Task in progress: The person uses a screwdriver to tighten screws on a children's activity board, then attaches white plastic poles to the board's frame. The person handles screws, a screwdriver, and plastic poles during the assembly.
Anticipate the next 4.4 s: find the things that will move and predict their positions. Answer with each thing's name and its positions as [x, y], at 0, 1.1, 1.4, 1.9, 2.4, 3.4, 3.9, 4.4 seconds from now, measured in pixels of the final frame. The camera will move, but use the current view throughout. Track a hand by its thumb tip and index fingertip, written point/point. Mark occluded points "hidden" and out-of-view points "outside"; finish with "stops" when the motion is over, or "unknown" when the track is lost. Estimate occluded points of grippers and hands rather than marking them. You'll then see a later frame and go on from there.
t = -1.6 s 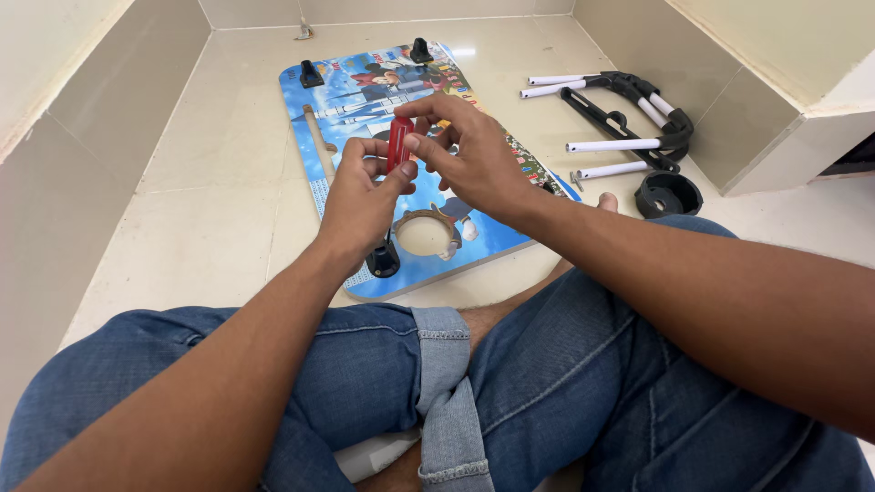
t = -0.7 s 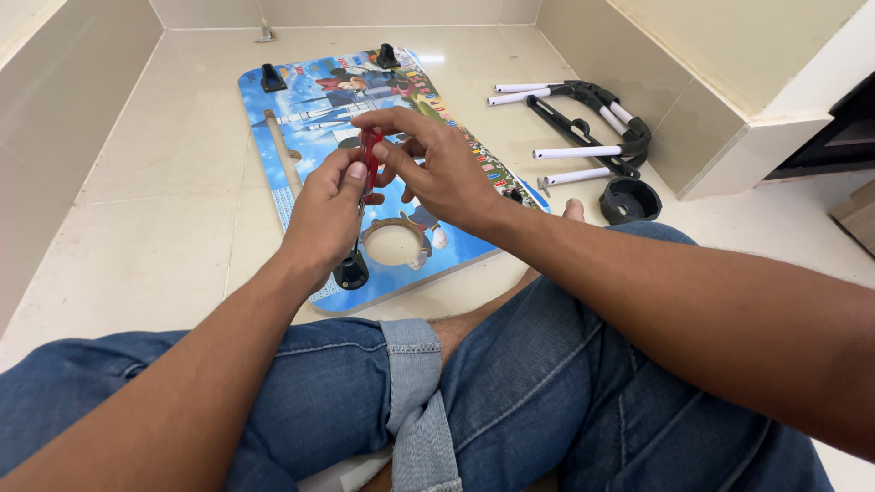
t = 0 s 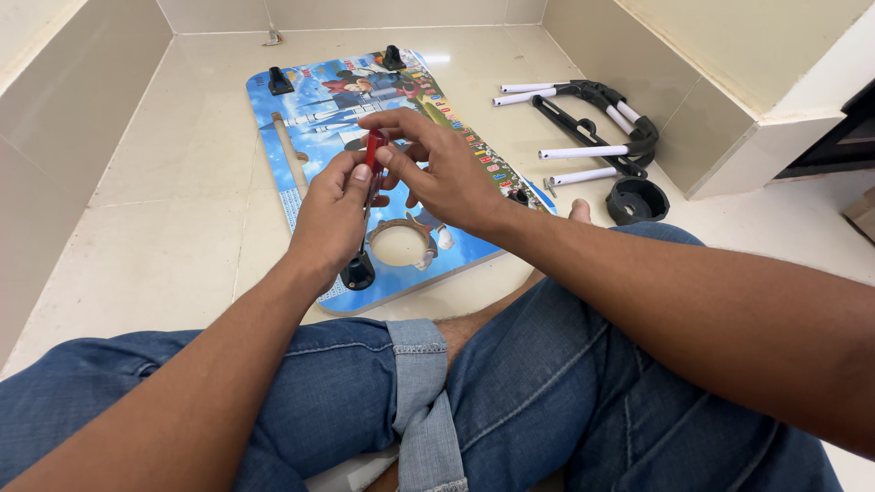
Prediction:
red-handled screwdriver: [372, 161] [366, 167] [372, 168] [364, 166] [368, 168] [369, 184] [371, 169] [373, 170]
left hand: [368, 164]/[385, 156] [378, 175]/[366, 162] [372, 170]/[378, 160] [369, 175]/[365, 160] [374, 173]/[369, 164] [363, 169]/[370, 165] [373, 166]/[375, 167] [384, 176]/[365, 166]
right hand: [378, 154]/[362, 121] [377, 154]/[379, 125] [382, 150]/[361, 125] [378, 153]/[360, 123] [376, 152]/[380, 135] [382, 146]/[377, 127] [370, 151]/[380, 130] [375, 151]/[390, 138]

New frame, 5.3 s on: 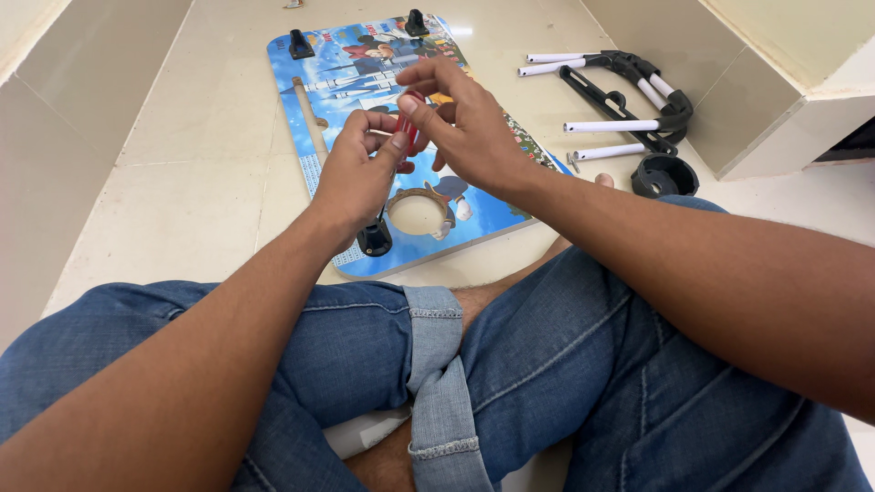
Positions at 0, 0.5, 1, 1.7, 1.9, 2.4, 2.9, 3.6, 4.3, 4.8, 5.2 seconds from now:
red-handled screwdriver: [405, 131] [400, 122] [394, 121] [398, 143] [397, 146] [409, 180] [403, 153] [388, 149] [405, 147] stops
left hand: [404, 132]/[397, 130] [401, 127]/[393, 120] [393, 124]/[404, 120] [401, 167]/[389, 198] [404, 169]/[388, 197] [421, 209]/[403, 247] [409, 182]/[402, 192] [394, 178]/[394, 193] [414, 168]/[390, 162] [415, 162]/[395, 155] [398, 160]/[399, 156]
right hand: [406, 104]/[405, 81] [408, 104]/[407, 85] [408, 103]/[391, 80] [407, 102]/[410, 86] [406, 97]/[395, 90] [410, 126]/[408, 124] [409, 106]/[399, 90] [412, 110]/[395, 76] [408, 108]/[425, 91] [422, 106]/[404, 87] [424, 103]/[412, 78]

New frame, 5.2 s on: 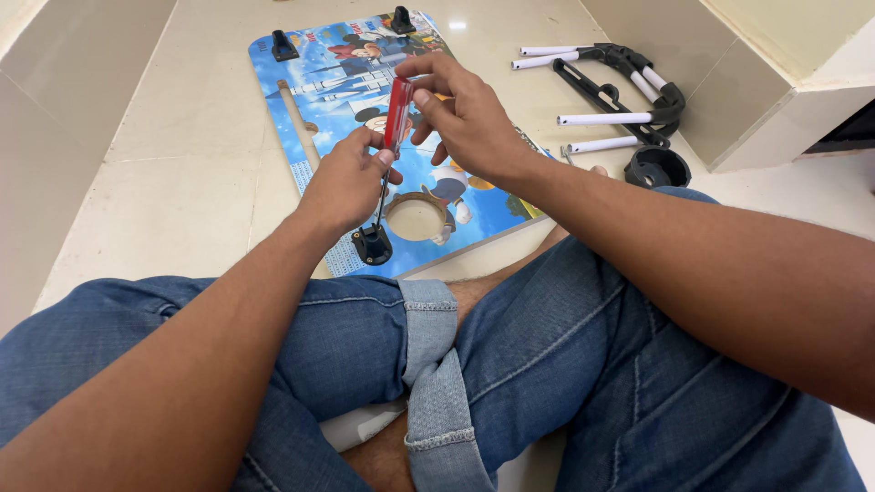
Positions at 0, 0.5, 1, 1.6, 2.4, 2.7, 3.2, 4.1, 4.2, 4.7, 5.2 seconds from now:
left hand: [390, 153]/[390, 149] [396, 159]/[378, 147] [401, 163]/[383, 147] [387, 166]/[391, 145] [407, 167]/[384, 147] [391, 158]/[395, 151] [405, 164]/[389, 153] [397, 163]/[393, 151] stops
right hand: [415, 94]/[403, 70] [409, 103]/[420, 83] [420, 92]/[410, 78] [414, 95]/[408, 79] [411, 90]/[417, 87] [417, 91]/[406, 67] [405, 96]/[417, 90] [408, 96]/[407, 69] [410, 97]/[399, 71] [400, 104]/[412, 83] [411, 95]/[412, 79]

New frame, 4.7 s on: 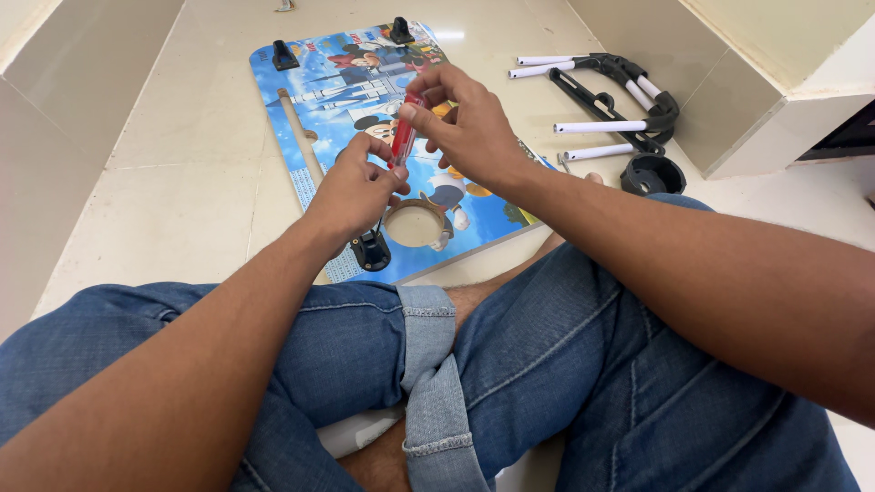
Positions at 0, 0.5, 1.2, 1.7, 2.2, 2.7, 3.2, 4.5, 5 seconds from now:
right hand: [404, 112]/[415, 93] [414, 104]/[415, 89] [426, 106]/[414, 82] [421, 110]/[417, 80] [425, 104]/[415, 80] [424, 106]/[408, 79] [416, 108]/[425, 83] [410, 105]/[417, 88] [423, 98]/[406, 85]

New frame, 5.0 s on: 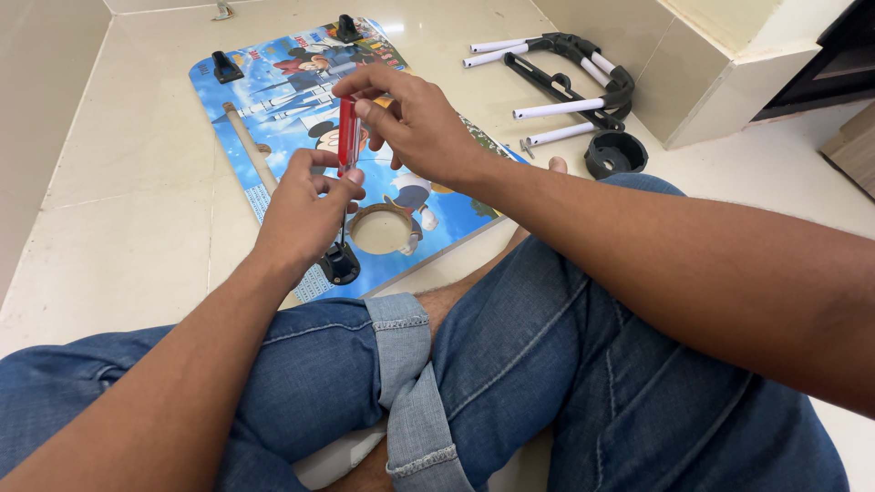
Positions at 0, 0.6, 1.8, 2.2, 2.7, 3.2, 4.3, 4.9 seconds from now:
right hand: [357, 105]/[338, 93] [353, 108]/[337, 90] [346, 109]/[345, 92] [353, 106]/[334, 87] [358, 103]/[335, 85] [346, 109]/[361, 104] [342, 116]/[361, 104] [349, 109]/[349, 93]

